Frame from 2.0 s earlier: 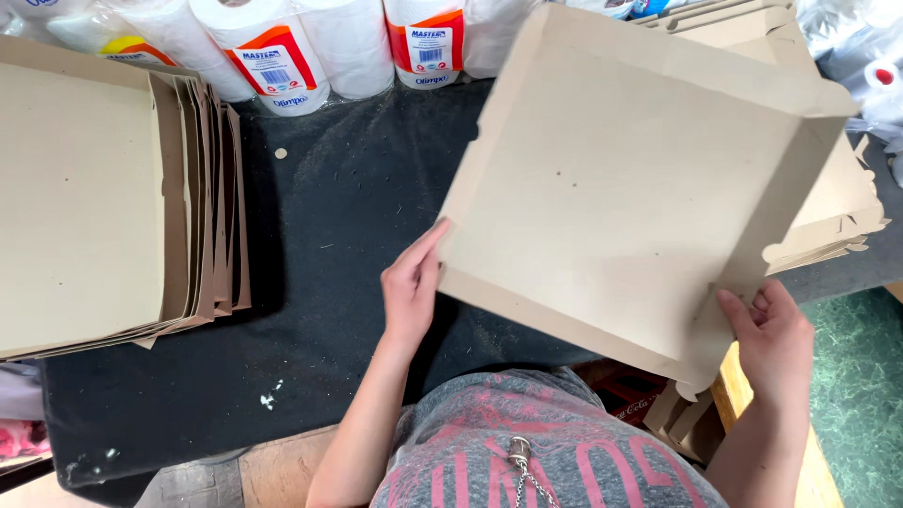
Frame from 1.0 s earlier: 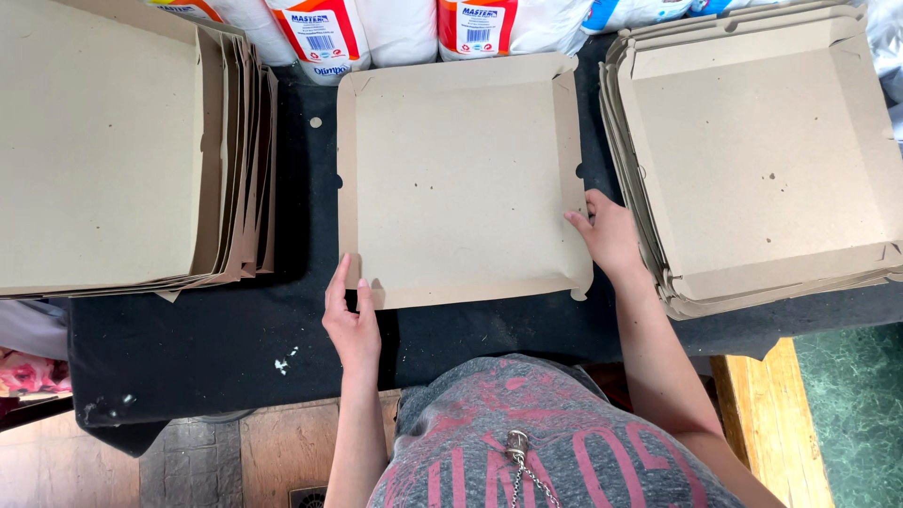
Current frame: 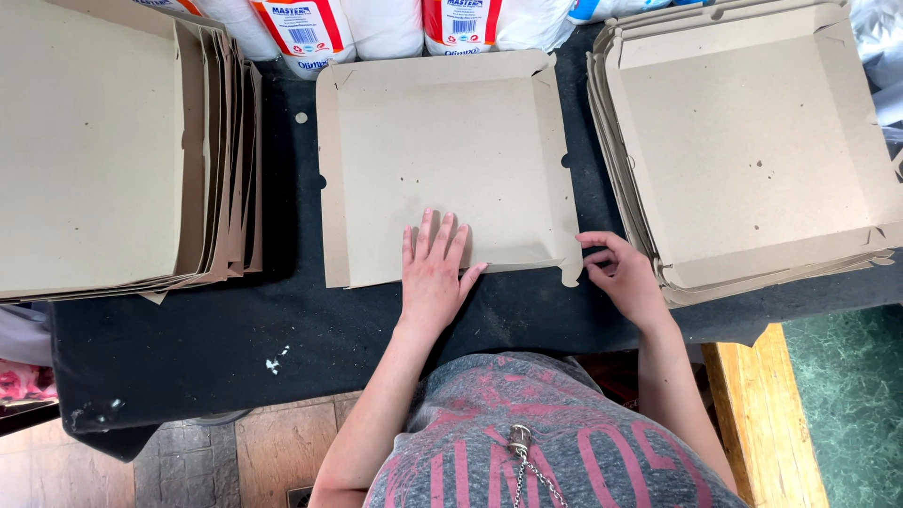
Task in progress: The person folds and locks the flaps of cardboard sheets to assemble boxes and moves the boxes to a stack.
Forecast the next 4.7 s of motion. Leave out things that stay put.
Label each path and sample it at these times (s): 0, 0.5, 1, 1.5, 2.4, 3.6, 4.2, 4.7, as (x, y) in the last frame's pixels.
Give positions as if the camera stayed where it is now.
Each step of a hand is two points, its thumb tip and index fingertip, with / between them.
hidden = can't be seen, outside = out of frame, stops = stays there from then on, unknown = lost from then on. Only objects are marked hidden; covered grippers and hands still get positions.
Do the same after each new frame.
brown cardboard box tray: (444, 171) (444, 170) (441, 168) (440, 171) (450, 202) (431, 161) (428, 161) (442, 174)
left hand: (488, 266)/(465, 228) (487, 262)/(466, 227) (489, 263)/(467, 229) (476, 265)/(461, 226) (379, 292)/(376, 283) (486, 256)/(469, 255) (476, 258)/(461, 255) (342, 234)/(347, 220)
right hand: (595, 267)/(580, 239) (571, 265)/(573, 259) (556, 265)/(559, 261) (557, 244)/(573, 233) (584, 227)/(602, 198) (565, 247)/(561, 235) (556, 249)/(552, 244) (584, 242)/(578, 237)

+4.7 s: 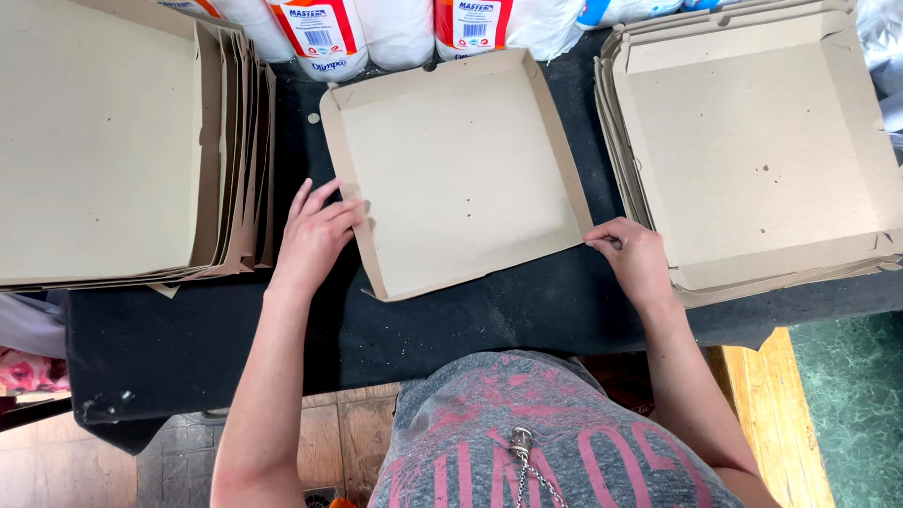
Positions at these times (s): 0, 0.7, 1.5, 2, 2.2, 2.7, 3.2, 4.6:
brown cardboard box tray: (454, 174) (447, 166) (445, 160) (441, 162) (464, 175) (459, 205) (430, 169) (429, 172)
left hand: (354, 231)/(360, 218) (494, 266)/(482, 266) (489, 247)/(485, 250) (487, 256)/(482, 256) (403, 234)/(411, 228) (417, 301)/(410, 295) (478, 262)/(469, 261) (445, 293)/(394, 273)
right hand: (593, 243)/(587, 238) (555, 150)/(564, 118) (568, 248)/(570, 242) (563, 247)/(564, 244) (597, 237)/(595, 235) (596, 206)/(611, 173) (562, 263)/(548, 227) (562, 262)/(551, 224)

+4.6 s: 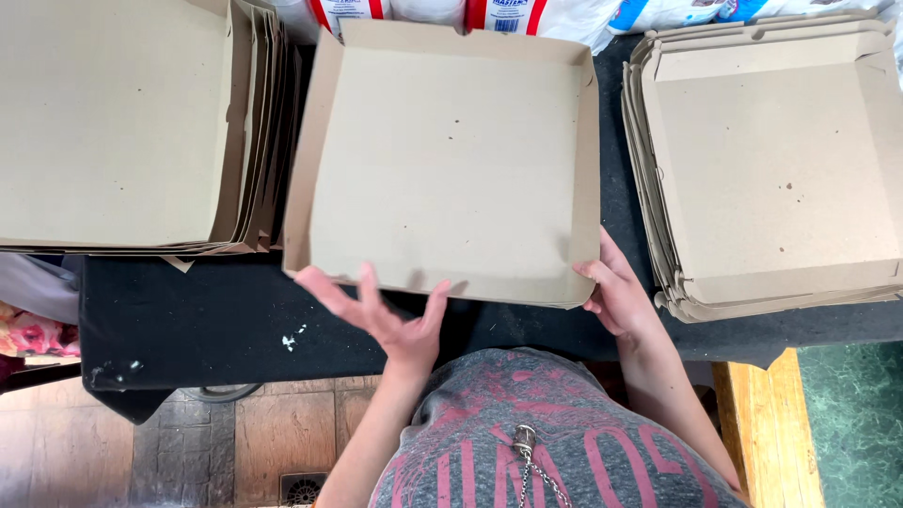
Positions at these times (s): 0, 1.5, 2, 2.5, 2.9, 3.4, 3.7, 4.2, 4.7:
brown cardboard box tray: (449, 167) hidden hidden (167, 103) stops
brown cardboard box tray with dark spots: (779, 167) (779, 167) (779, 167) (779, 167) (790, 171) (795, 165) (785, 179) (704, 235) (746, 208)
right hand: (574, 266)/(565, 227) (668, 255)/(658, 228) (681, 202)/(691, 178) (667, 190)/(681, 184) (649, 158)/(668, 164) (691, 148)/(692, 150) (688, 188)/(689, 194) (770, 332)/(831, 332) (792, 328)/(810, 323)

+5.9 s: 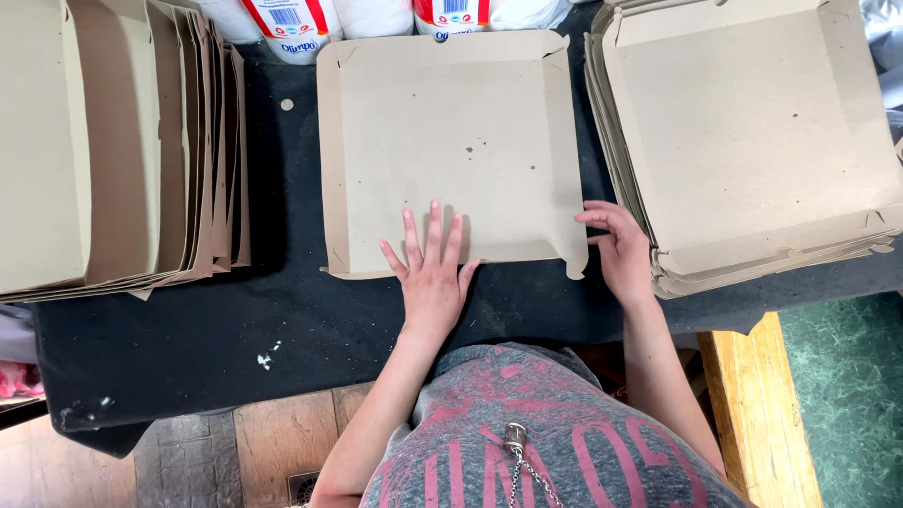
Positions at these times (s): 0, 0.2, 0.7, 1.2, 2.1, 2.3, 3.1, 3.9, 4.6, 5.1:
brown cardboard box tray with dark spots: (450, 155) (451, 152) (452, 151) (448, 151) (452, 169) (445, 198) (429, 157) (439, 150) (434, 149) (441, 162)
left hand: (483, 263)/(462, 217) (481, 252)/(455, 211) (482, 248)/(457, 217) (483, 248)/(458, 219) (342, 229)/(346, 221) (362, 274)/(359, 264) (488, 263)/(478, 263) (500, 246)/(492, 241) (503, 245)/(495, 241) (513, 256)/(504, 248)
right hand: (608, 230)/(587, 208) (599, 267)/(583, 245) (568, 254)/(574, 250) (558, 254)/(560, 250) (590, 230)/(584, 209) (600, 215)/(591, 199) (580, 190)/(571, 156) (568, 241)/(572, 237) (558, 241)/(562, 241) (567, 229)/(582, 213)

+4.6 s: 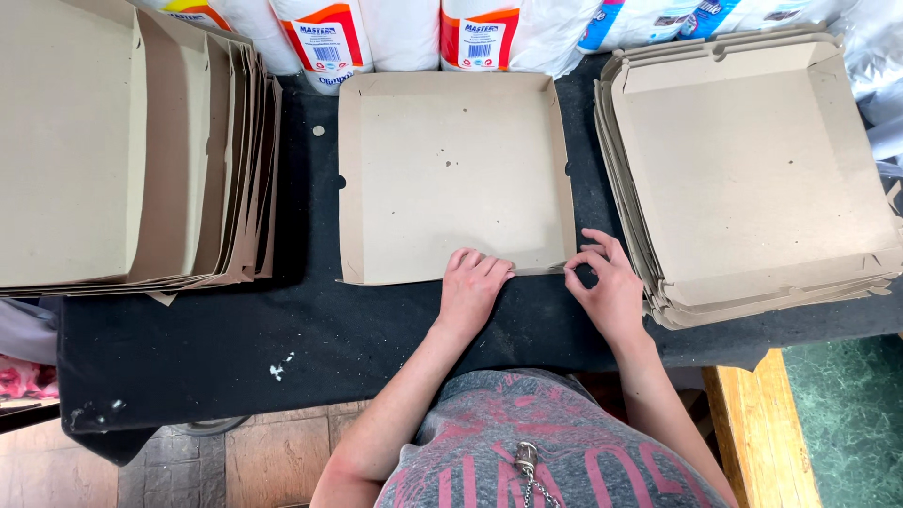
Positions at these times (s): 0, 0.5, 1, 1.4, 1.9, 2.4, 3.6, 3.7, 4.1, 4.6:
brown cardboard box tray with dark spots: (456, 179) (461, 191) (466, 212) (471, 216) (475, 172) (478, 173) (445, 233) (443, 228) (451, 185) (455, 182)
left hand: (514, 272)/(506, 268) (523, 283)/(515, 274) (360, 276)/(377, 258) (432, 299)/(423, 294) (488, 270)/(478, 271) (490, 269)/(478, 271) (355, 292)/(358, 282) (372, 299)/(369, 290) (454, 287)/(444, 288) (464, 281)/(450, 285)
right hand: (567, 270)/(571, 270) (576, 259)/(591, 245) (614, 246)/(601, 225) (588, 195)/(615, 172) (591, 284)/(588, 244) (585, 265)/(591, 264) (585, 234)/(586, 216) (579, 230)/(595, 199) (576, 272)/(567, 241) (568, 275)/(573, 269)

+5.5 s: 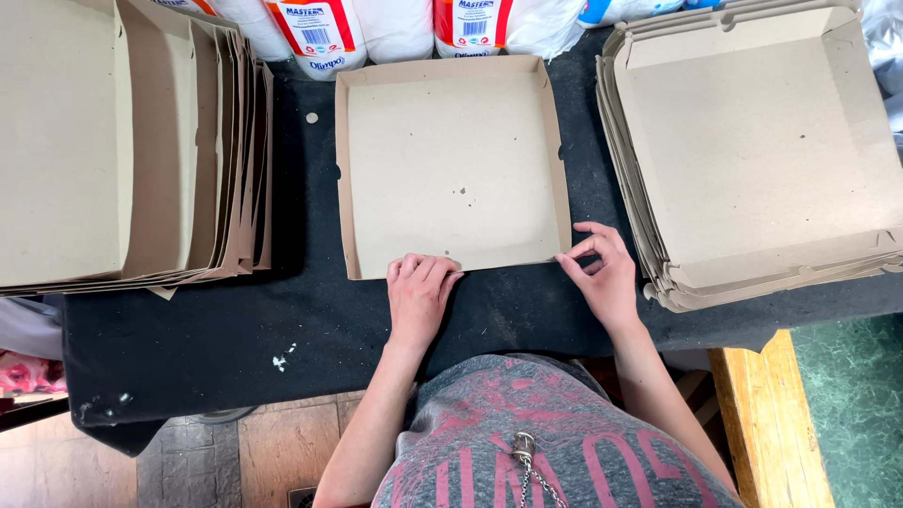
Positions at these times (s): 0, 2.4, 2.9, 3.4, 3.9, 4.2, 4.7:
brown cardboard box tray with dark spots: (451, 168) (99, 122) stops
flat brown cardboard box sheet: (759, 148) (759, 148) (768, 152) (687, 182) (656, 227) (658, 227) (591, 169)
left hand: (463, 270)/(453, 274) (95, 245)/(17, 333) (414, 303)/(404, 287) (444, 287)/(427, 251) (488, 228)/(492, 199) (498, 226)/(497, 203) (418, 241)/(423, 219)
right hand: (563, 256)/(574, 256) (652, 198)/(672, 175) (657, 193)/(669, 183) (657, 261)/(642, 251) (728, 306)/(769, 285) (743, 298)/(773, 278) (703, 228)/(726, 205)

